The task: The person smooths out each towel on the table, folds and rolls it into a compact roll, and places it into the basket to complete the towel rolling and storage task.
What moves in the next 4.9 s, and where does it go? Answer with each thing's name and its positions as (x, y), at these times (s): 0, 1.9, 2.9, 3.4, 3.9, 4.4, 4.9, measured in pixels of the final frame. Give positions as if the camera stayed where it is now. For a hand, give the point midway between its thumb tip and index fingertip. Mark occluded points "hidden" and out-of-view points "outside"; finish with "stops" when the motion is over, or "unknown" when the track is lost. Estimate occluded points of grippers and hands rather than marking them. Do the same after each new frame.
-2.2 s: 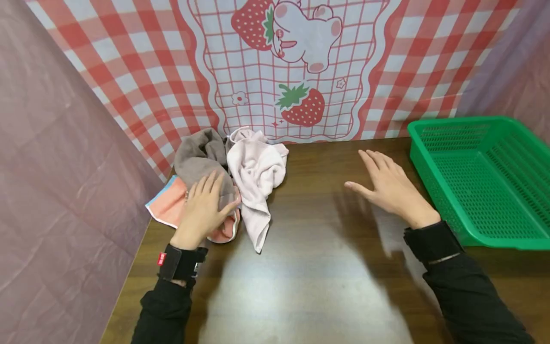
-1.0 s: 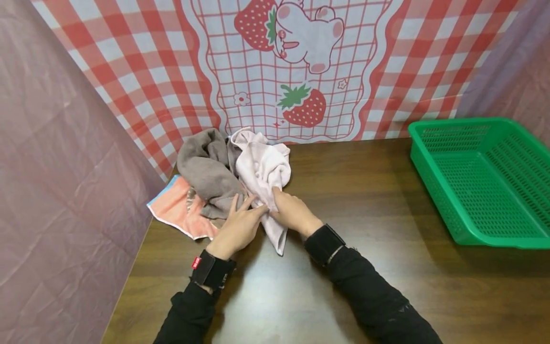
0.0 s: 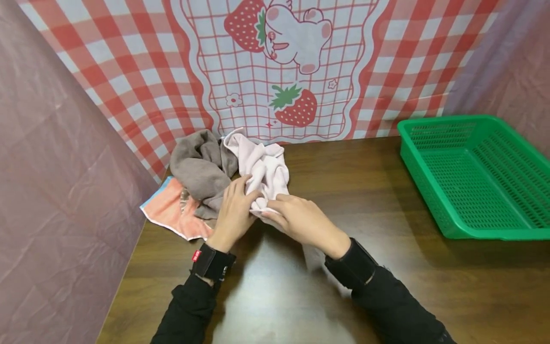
pale pink towel: (265, 179) (346, 182) (307, 239) (330, 224) (324, 210) (295, 222) (283, 243)
left hand: (265, 204) (219, 162) (292, 211) (260, 222) (192, 205) (105, 205) unknown

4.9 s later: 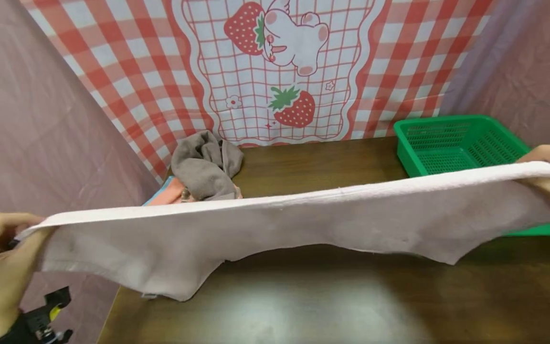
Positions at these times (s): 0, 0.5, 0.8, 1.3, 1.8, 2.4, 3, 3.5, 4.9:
pale pink towel: (282, 238) (273, 255) (276, 234) (277, 230) (280, 231) (281, 232) (280, 227) (282, 223) (278, 192)

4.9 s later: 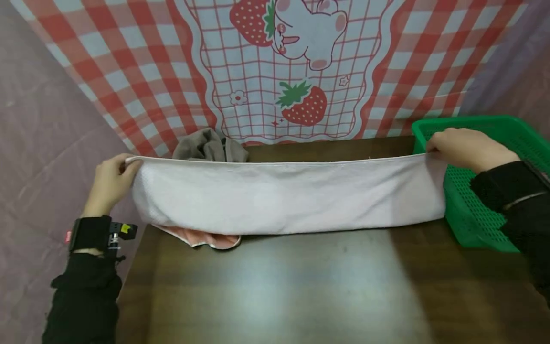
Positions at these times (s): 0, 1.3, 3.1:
pale pink towel: (288, 198) (288, 203) (316, 202)
left hand: (148, 162) (274, 201) unknown
right hand: (434, 157) (401, 196) (458, 160)

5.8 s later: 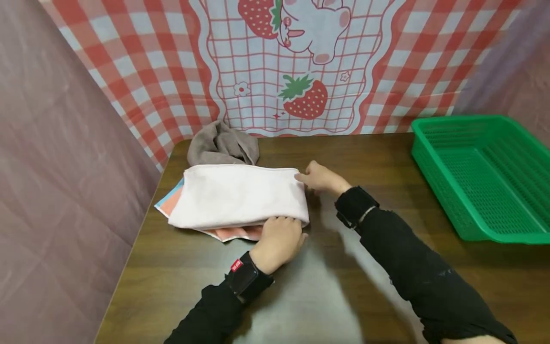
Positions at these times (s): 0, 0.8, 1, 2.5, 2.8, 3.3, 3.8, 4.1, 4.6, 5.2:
pale pink towel: (241, 196) (257, 187) (280, 187) (318, 196) (314, 197) (315, 195) (319, 199) (328, 195) (321, 196) (320, 195)
left hand: (306, 230) (294, 216) (281, 216) (376, 220) (360, 233) (338, 206) (333, 201) (340, 199) (329, 208) (315, 203)
right hand: (302, 180) (314, 170) (340, 177) (357, 173) (340, 188) (338, 199) (363, 196) (358, 186) (327, 184) (320, 191)

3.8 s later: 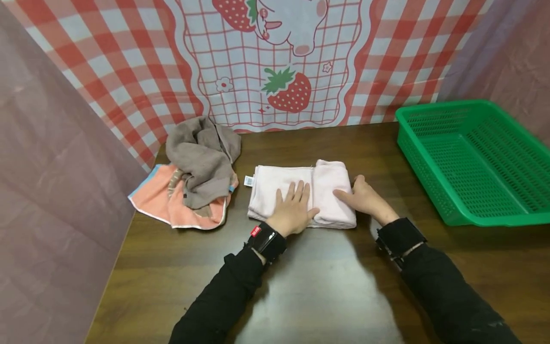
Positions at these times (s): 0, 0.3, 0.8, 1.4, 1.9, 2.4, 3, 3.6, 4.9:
pale pink towel: (305, 192) (313, 188) (307, 190) (305, 188) (309, 190) (305, 185) (290, 179) (300, 187) (302, 195)
left hand: (319, 194) (325, 192) (315, 201) (301, 196) (307, 194) (312, 201) (301, 211) (305, 181) (295, 197)
right hand: (348, 188) (342, 178) (312, 177) (305, 184) (329, 183) (309, 170) (290, 182) (287, 195) (315, 196)

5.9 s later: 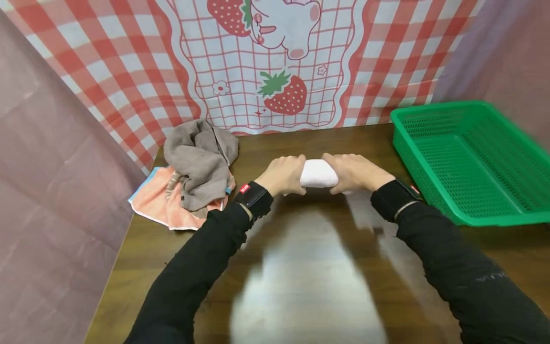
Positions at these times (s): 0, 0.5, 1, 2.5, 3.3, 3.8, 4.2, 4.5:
pale pink towel: (318, 174) (413, 155) (491, 157) hidden (485, 187) (492, 192) stops
left hand: (308, 179) (372, 156) (446, 163) unknown
right hand: (334, 179) (400, 158) (477, 164) unknown

